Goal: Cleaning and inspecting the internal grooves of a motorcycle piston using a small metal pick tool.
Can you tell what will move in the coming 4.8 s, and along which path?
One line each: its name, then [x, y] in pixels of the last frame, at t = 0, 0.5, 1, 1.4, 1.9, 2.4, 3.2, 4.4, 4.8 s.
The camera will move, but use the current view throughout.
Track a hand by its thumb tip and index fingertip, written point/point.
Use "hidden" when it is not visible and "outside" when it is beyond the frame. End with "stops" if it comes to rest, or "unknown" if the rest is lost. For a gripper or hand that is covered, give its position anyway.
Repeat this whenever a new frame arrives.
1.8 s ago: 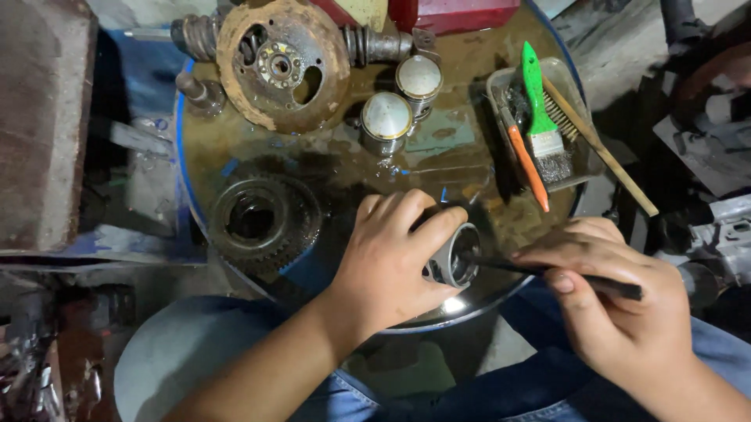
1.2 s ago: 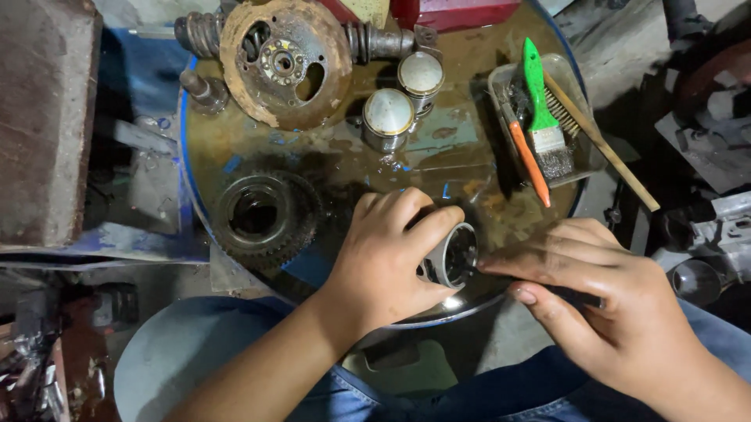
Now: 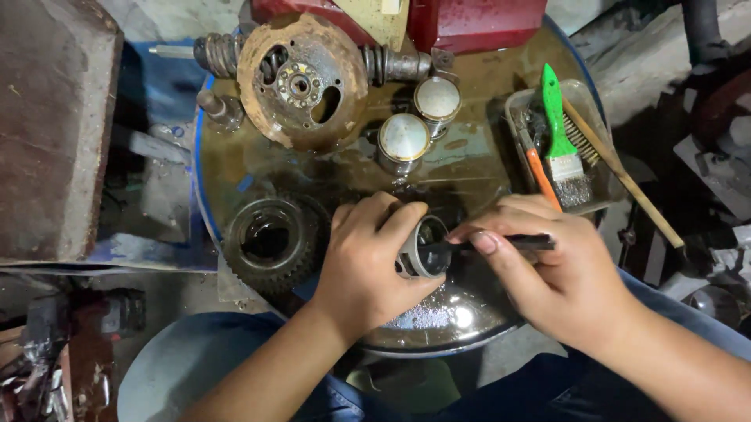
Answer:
silver metal piston: [420, 245] [424, 238] [424, 237] [426, 238] [428, 235] [430, 238] [428, 238] [433, 239] [436, 242]
thin black cleaning brush: [483, 245] [524, 227] [490, 235] [491, 238] [524, 226] [494, 233] [491, 231] [533, 228] [513, 232]
left hand: [436, 271]/[423, 213] [442, 260]/[426, 211] [440, 258]/[428, 205] [445, 255]/[430, 208] [442, 256]/[431, 208] [446, 255]/[433, 208] [444, 259]/[432, 206] [445, 260]/[438, 211] [449, 260]/[440, 213]
right hand: [478, 237]/[456, 241] [539, 203]/[498, 217] [484, 225]/[455, 231] [488, 230]/[459, 227] [536, 209]/[498, 212] [492, 223]/[467, 227] [490, 222]/[463, 218] [554, 206]/[513, 191] [524, 216]/[485, 201]

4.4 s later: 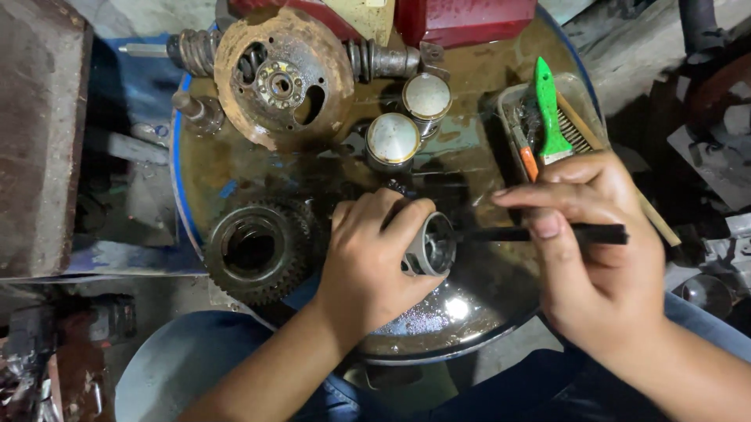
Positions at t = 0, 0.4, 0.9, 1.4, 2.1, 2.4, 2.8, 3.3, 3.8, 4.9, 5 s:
silver metal piston: [425, 243] [428, 246] [427, 250] [435, 252] stops
thin black cleaning brush: [528, 234] [507, 239] [503, 242] [524, 243] [498, 238] [531, 241] [509, 240] [509, 247] [517, 247] [496, 251] [514, 247]
left hand: [438, 264]/[430, 215] [442, 264]/[432, 217] [443, 269]/[431, 225] [450, 270]/[440, 221] [449, 272]/[439, 221] [448, 271]/[442, 221] [448, 274]/[435, 219] [454, 276]/[438, 228] [451, 269]/[439, 220] [450, 269]/[440, 227] [442, 273]/[434, 221]
right hand: [550, 212]/[506, 195] [518, 223]/[478, 206] [513, 225]/[478, 202] [549, 220]/[509, 195] [514, 218]/[475, 201] [555, 213]/[510, 197] [522, 221]/[479, 204] [518, 233]/[479, 209] [536, 231]/[487, 210] [491, 242]/[456, 227] [521, 232]/[478, 215]

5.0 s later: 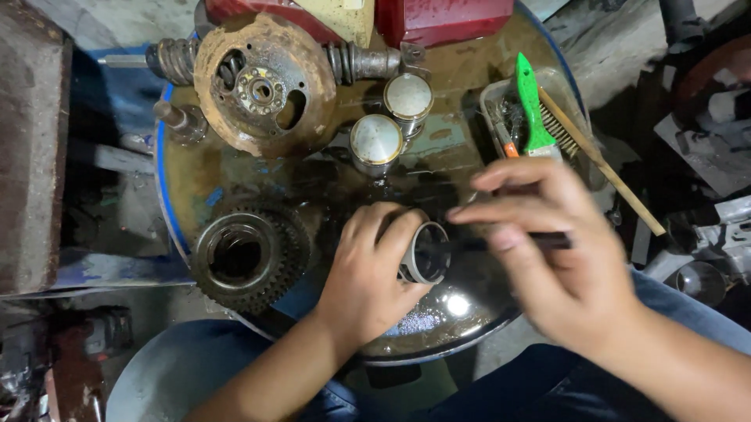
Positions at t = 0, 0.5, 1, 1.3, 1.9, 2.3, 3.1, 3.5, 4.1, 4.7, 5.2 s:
silver metal piston: [422, 251] [436, 262] [428, 255] [424, 254] [426, 250] [424, 252] [424, 251] [428, 253] [425, 257] [414, 244] [415, 241]
thin black cleaning brush: [495, 243] [492, 251] [496, 245] [484, 246] [495, 241] [484, 245] [503, 252] [501, 249] [501, 283] [556, 251] [560, 221]
left hand: [431, 271]/[421, 220] [449, 290]/[433, 227] [445, 279]/[422, 227] [443, 275]/[424, 226] [444, 270]/[419, 222] [443, 269]/[423, 218] [439, 272]/[420, 220] [440, 275]/[424, 221] [431, 274]/[428, 223] [417, 254]/[415, 208] [408, 258]/[408, 205]
right hand: [501, 228]/[459, 213] [494, 235]/[453, 224] [498, 229]/[458, 213] [483, 242]/[445, 227] [497, 230]/[458, 217] [481, 242]/[439, 231] [510, 244]/[459, 234] [503, 239]/[456, 229] [491, 299]/[457, 278] [698, 298]/[583, 261] [659, 218]/[572, 213]

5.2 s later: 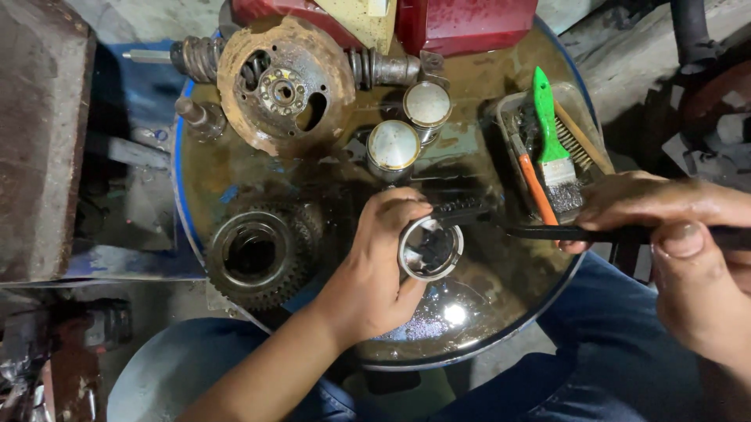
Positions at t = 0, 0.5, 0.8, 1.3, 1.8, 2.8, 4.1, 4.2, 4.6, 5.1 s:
silver metal piston: [429, 247] [416, 259] [418, 267] [413, 256] [418, 257] [418, 262] [418, 252] [418, 252] [415, 242] [410, 239]
thin black cleaning brush: [581, 233] [578, 245] [573, 245] [561, 261] [548, 277] [521, 275] [525, 259] [537, 259] [485, 272] [501, 270]
left hand: [421, 264]/[425, 211] [448, 271]/[415, 225] [454, 275]/[419, 225] [426, 245]/[424, 219] [426, 244]/[423, 227] [436, 252]/[420, 229] [428, 236]/[436, 221] [430, 236]/[436, 221] [419, 239]/[417, 204] [417, 227]/[410, 202]
right hand: [686, 234]/[591, 226] [674, 233]/[588, 231] [678, 230]/[579, 232] [628, 250]/[571, 256] [579, 315]/[528, 267] [520, 293]/[502, 266] [551, 262]/[509, 254] [569, 257]/[515, 254] [493, 268]/[462, 270] [514, 264]/[480, 266]

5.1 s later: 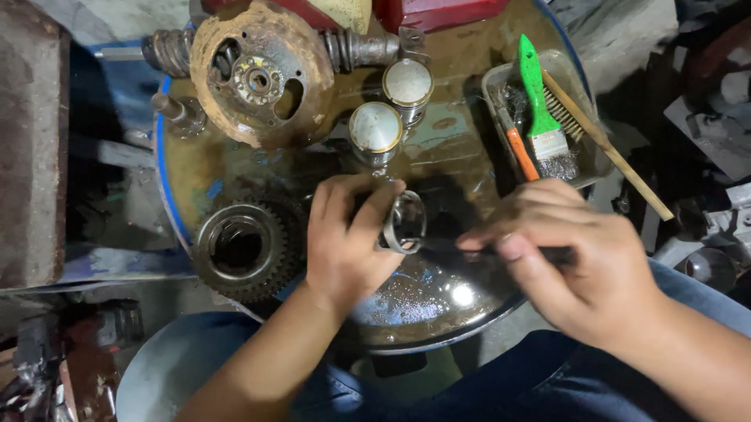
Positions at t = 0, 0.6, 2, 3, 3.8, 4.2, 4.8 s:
thin black cleaning brush: [487, 249] [456, 243] [450, 240] [471, 226] [464, 237] [464, 235] [481, 232]
right hand: [498, 242]/[466, 246] [464, 239]/[435, 231] [454, 238]/[428, 229] [491, 211]/[463, 212] [472, 229]/[447, 226] [478, 223]/[448, 226] [501, 212]/[468, 222]

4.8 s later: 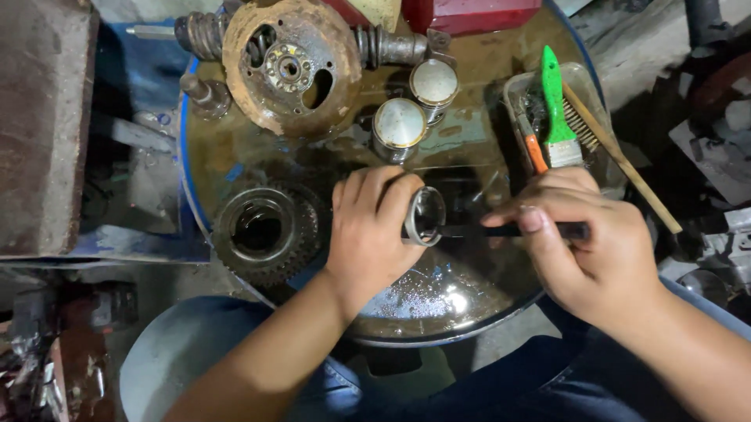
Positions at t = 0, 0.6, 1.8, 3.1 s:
thin black cleaning brush: [502, 231] [480, 237] [509, 235] [503, 232]
left hand: [422, 205]/[418, 185] [422, 204]/[418, 184] [441, 224]/[432, 194] [438, 213]/[425, 189]
right hand: [526, 211]/[489, 221] [487, 228]/[461, 224] [533, 212]/[494, 218] [525, 212]/[488, 212]

